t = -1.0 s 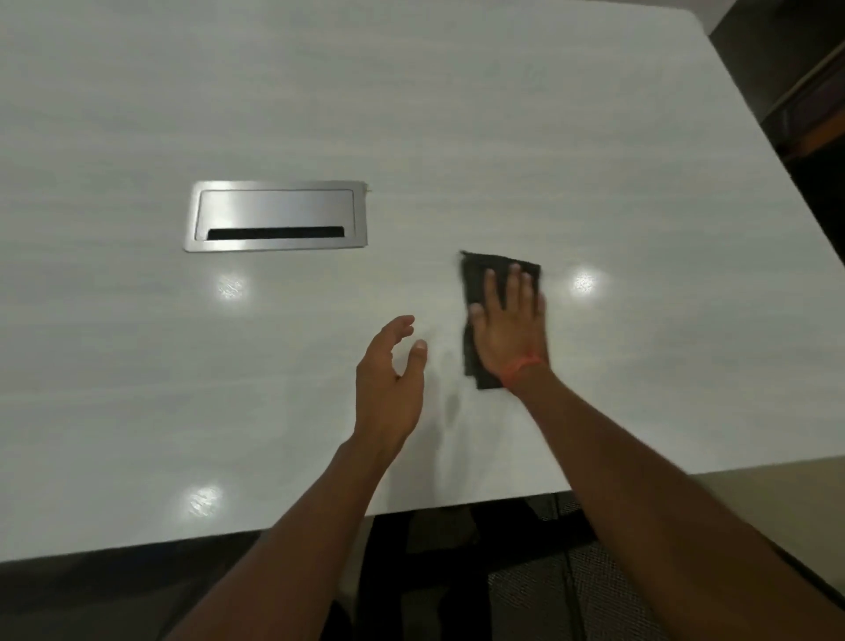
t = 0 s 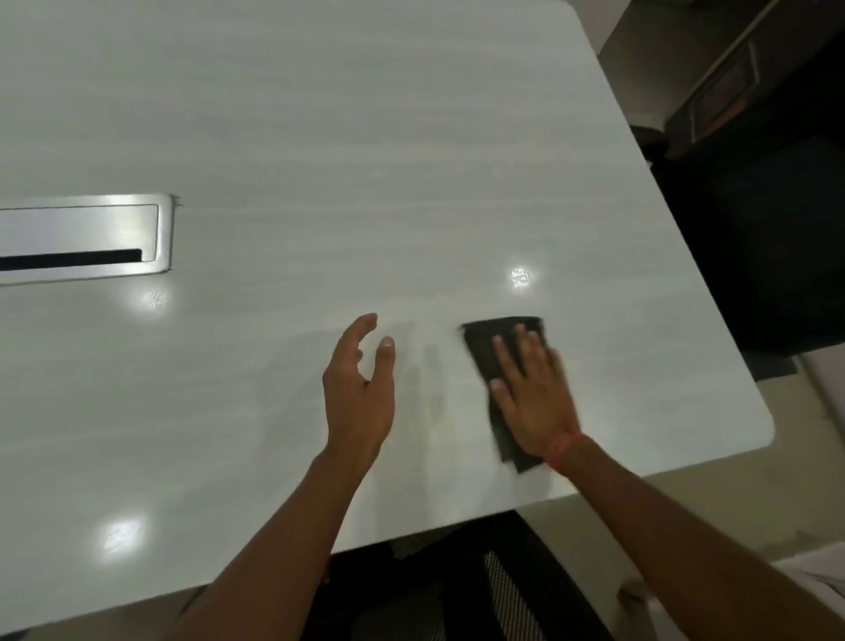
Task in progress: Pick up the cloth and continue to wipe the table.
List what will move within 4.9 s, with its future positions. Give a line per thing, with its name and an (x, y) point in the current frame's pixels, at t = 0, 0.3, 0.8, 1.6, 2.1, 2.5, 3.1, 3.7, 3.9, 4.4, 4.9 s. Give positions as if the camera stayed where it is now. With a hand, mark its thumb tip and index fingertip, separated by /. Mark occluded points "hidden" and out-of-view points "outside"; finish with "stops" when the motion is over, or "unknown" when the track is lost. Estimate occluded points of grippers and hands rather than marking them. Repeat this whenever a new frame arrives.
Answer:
dark grey cloth: (515, 390) (480, 319) (666, 304) (622, 208) (700, 313) (663, 340) (597, 192) (574, 141) (605, 144) (582, 211) (522, 222)
left hand: (383, 337)/(376, 316) (436, 338)/(427, 320) (515, 339)/(498, 319) (601, 220)/(583, 211) (607, 240)/(589, 231) (613, 236)/(591, 227) (601, 150)/(581, 146) (579, 95)/(564, 90) (573, 100)/(554, 96) (544, 150)/(528, 140) (517, 215)/(495, 209)
right hand: (497, 380)/(502, 342) (466, 312)/(471, 273) (653, 290)/(666, 275) (607, 200)/(611, 176) (682, 312)/(669, 278) (639, 346)/(625, 308) (583, 185)/(576, 157) (561, 135)/(548, 109) (593, 139)/(580, 114) (570, 214)/(547, 190) (508, 222)/(494, 189)

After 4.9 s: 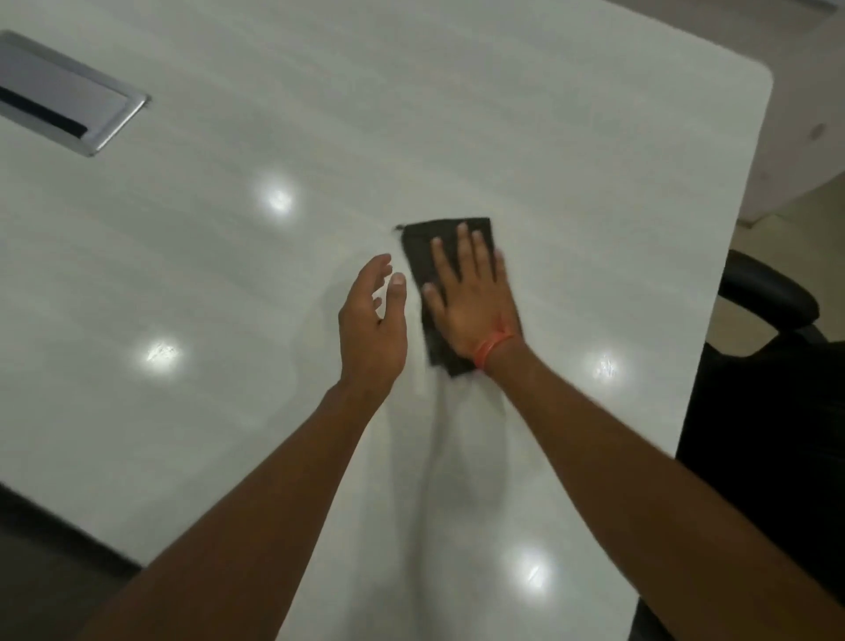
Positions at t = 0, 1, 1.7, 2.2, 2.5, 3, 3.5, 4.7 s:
dark grey cloth: (456, 293) (447, 531) (490, 607) outside outside outside outside outside
left hand: (395, 276)/(388, 256) (424, 517)/(410, 471) (486, 624)/(489, 594) (551, 640)/(564, 634) outside/(555, 593) outside/(545, 557) outside/(619, 575) outside/(533, 640)
right hand: (431, 284)/(445, 239) (444, 517)/(470, 458) (523, 584)/(524, 589) outside/(604, 639) outside outside/(670, 639) outside outside

